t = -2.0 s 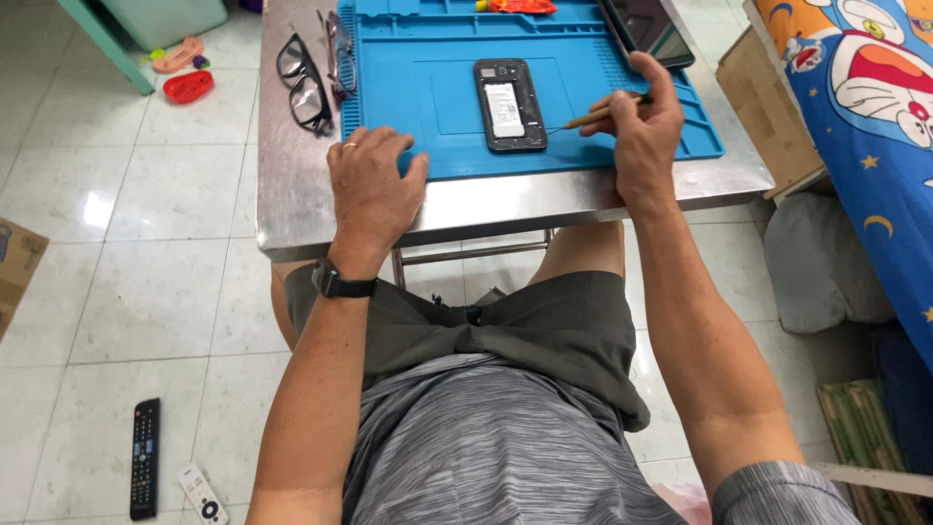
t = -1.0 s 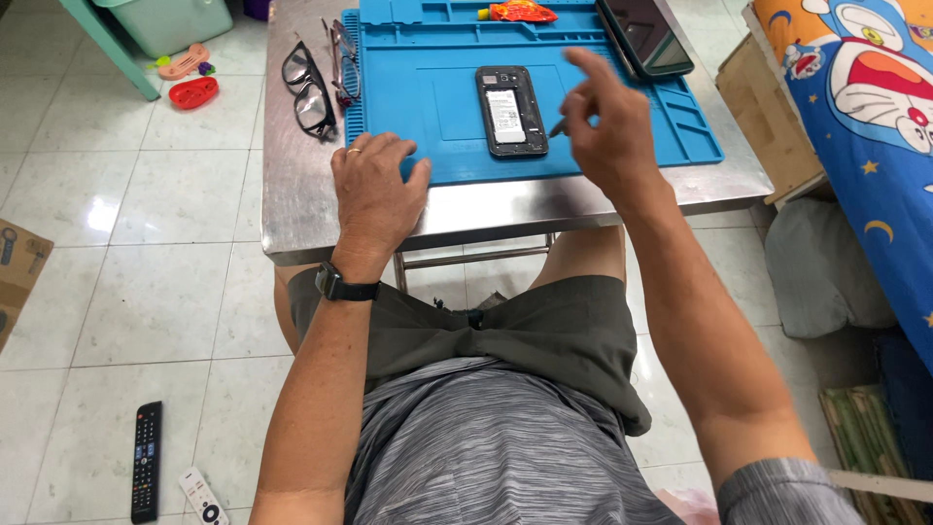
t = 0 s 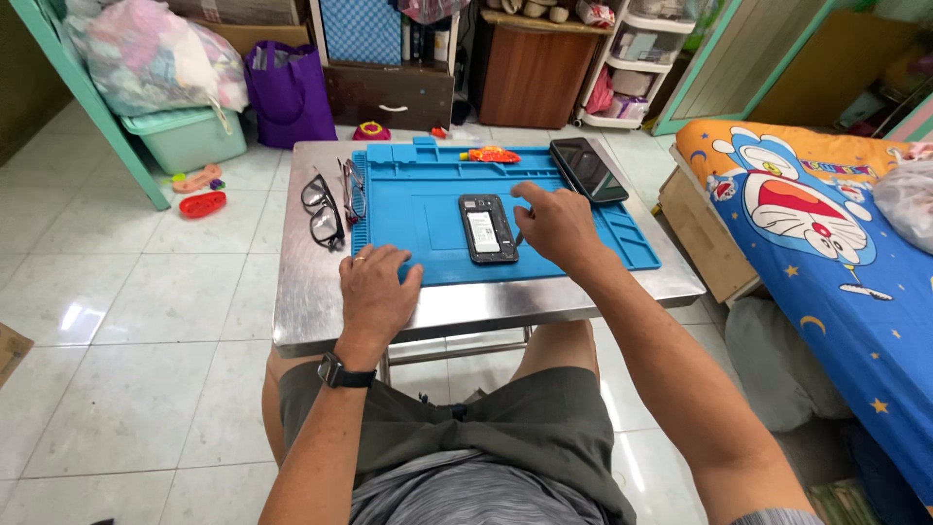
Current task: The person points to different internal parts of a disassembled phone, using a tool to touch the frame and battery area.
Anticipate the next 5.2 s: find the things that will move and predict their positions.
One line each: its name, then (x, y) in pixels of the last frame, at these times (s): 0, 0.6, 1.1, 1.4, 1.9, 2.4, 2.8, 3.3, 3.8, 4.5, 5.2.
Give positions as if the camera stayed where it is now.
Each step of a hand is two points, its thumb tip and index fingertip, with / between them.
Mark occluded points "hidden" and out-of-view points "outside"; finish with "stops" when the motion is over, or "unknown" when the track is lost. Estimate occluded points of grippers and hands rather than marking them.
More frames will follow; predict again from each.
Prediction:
right hand: (524, 205)/(514, 191) (520, 209)/(493, 182) (519, 214)/(509, 177) (523, 215)/(503, 181) (524, 211)/(510, 195) (519, 224)/(493, 180) (527, 215)/(498, 186) (519, 217)/(501, 186) (523, 201)/(523, 199) (521, 216)/(500, 184) (520, 211)/(514, 183)

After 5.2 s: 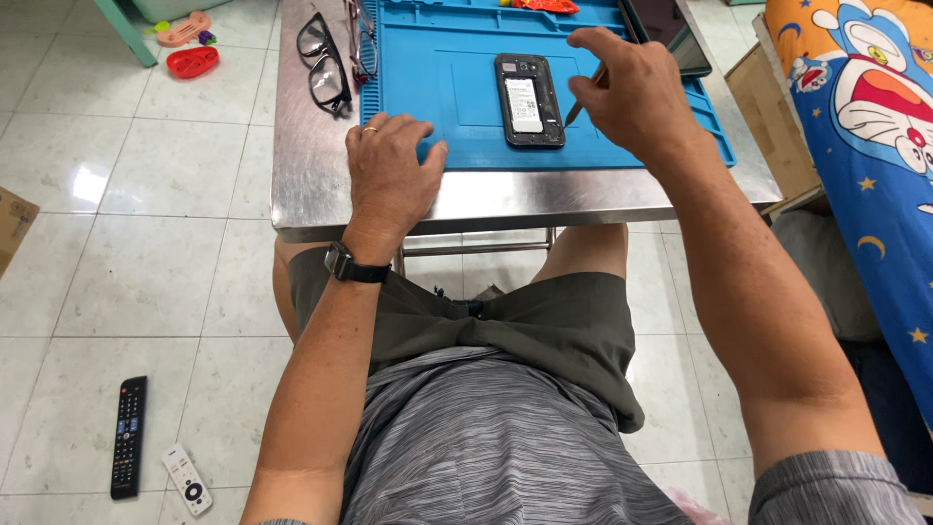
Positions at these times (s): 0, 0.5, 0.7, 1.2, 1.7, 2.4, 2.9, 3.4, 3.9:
thin gold-handled pointed tool: (580, 102) (580, 103) (579, 104) (564, 100) (560, 104) (554, 104) (548, 112) stops
left hand: (440, 145)/(433, 134) (442, 146)/(433, 135) (442, 146)/(433, 135) (441, 146)/(433, 137) (440, 146)/(433, 134) (445, 138)/(437, 127) (448, 148)/(436, 136) (604, 236)/(575, 197) (675, 263)/(659, 244)
right hand: (575, 77)/(573, 35) (577, 79)/(571, 36) (582, 81)/(568, 35) (563, 81)/(560, 39) (559, 87)/(554, 45) (552, 76)/(529, 31) (550, 79)/(527, 39) (549, 86)/(538, 41) (541, 99)/(523, 68)

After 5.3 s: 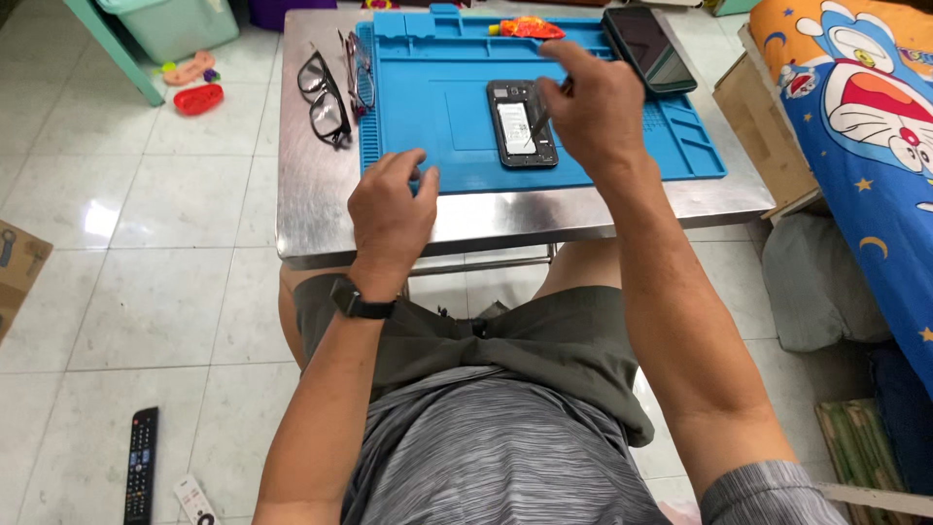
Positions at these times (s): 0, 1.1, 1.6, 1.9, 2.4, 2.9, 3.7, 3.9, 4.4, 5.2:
thin gold-handled pointed tool: (547, 117) (532, 128) (523, 126) stops
left hand: (429, 170)/(425, 155) (440, 184)/(436, 174) (441, 181)/(436, 173) stops
right hand: (543, 77)/(542, 45) (535, 95)/(529, 68) (529, 93)/(518, 79) (498, 89)/(506, 71) (526, 107)/(490, 51) (526, 105)/(488, 54) (526, 107)/(505, 53) (519, 109)/(506, 50) stops

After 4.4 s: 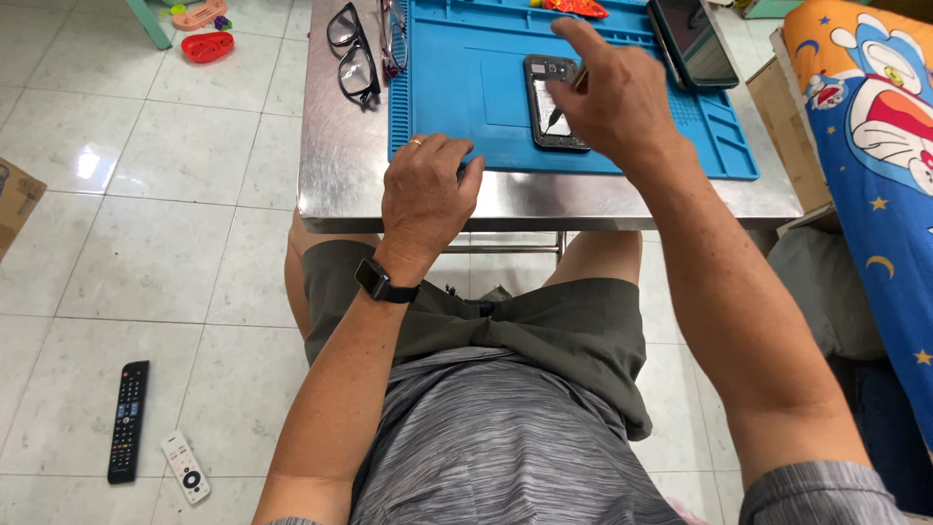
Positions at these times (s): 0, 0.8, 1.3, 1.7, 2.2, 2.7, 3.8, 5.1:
right hand: (557, 86)/(557, 24) (558, 83)/(559, 23) (563, 77)/(567, 31) (571, 93)/(551, 27) (575, 65)/(557, 28) (570, 74)/(552, 56) (566, 83)/(547, 47) (566, 66)/(553, 36)

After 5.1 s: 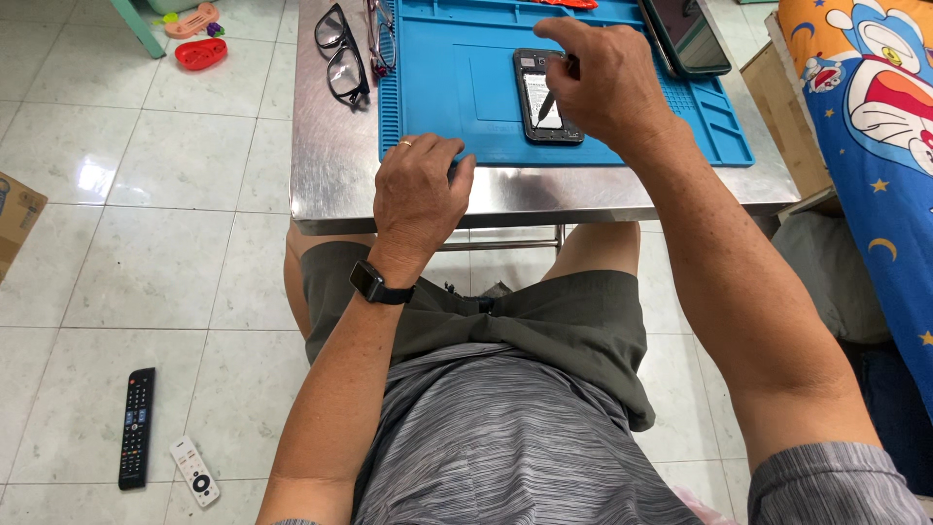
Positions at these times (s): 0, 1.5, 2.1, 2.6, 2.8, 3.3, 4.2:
thin gold-handled pointed tool: (551, 98) (579, 98) (572, 97) (566, 100) (580, 101) (588, 97) (588, 94)
right hand: (554, 56)/(539, 26) (591, 65)/(574, 23) (577, 60)/(567, 37) (565, 57)/(559, 23) (584, 48)/(572, 25) (604, 59)/(587, 36) (598, 56)/(584, 29)

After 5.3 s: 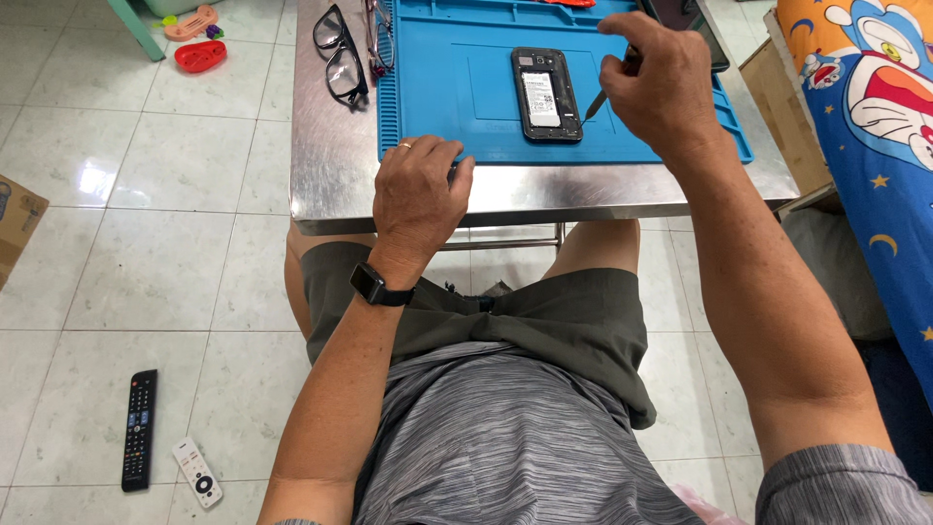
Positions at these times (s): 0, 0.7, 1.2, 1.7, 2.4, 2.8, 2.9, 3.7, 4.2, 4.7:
right hand: (612, 54)/(602, 26) (609, 58)/(602, 33) (610, 58)/(600, 36) (601, 68)/(580, 34) (599, 61)/(593, 46) (615, 52)/(612, 61) (614, 52)/(611, 61) (607, 55)/(602, 60) stops

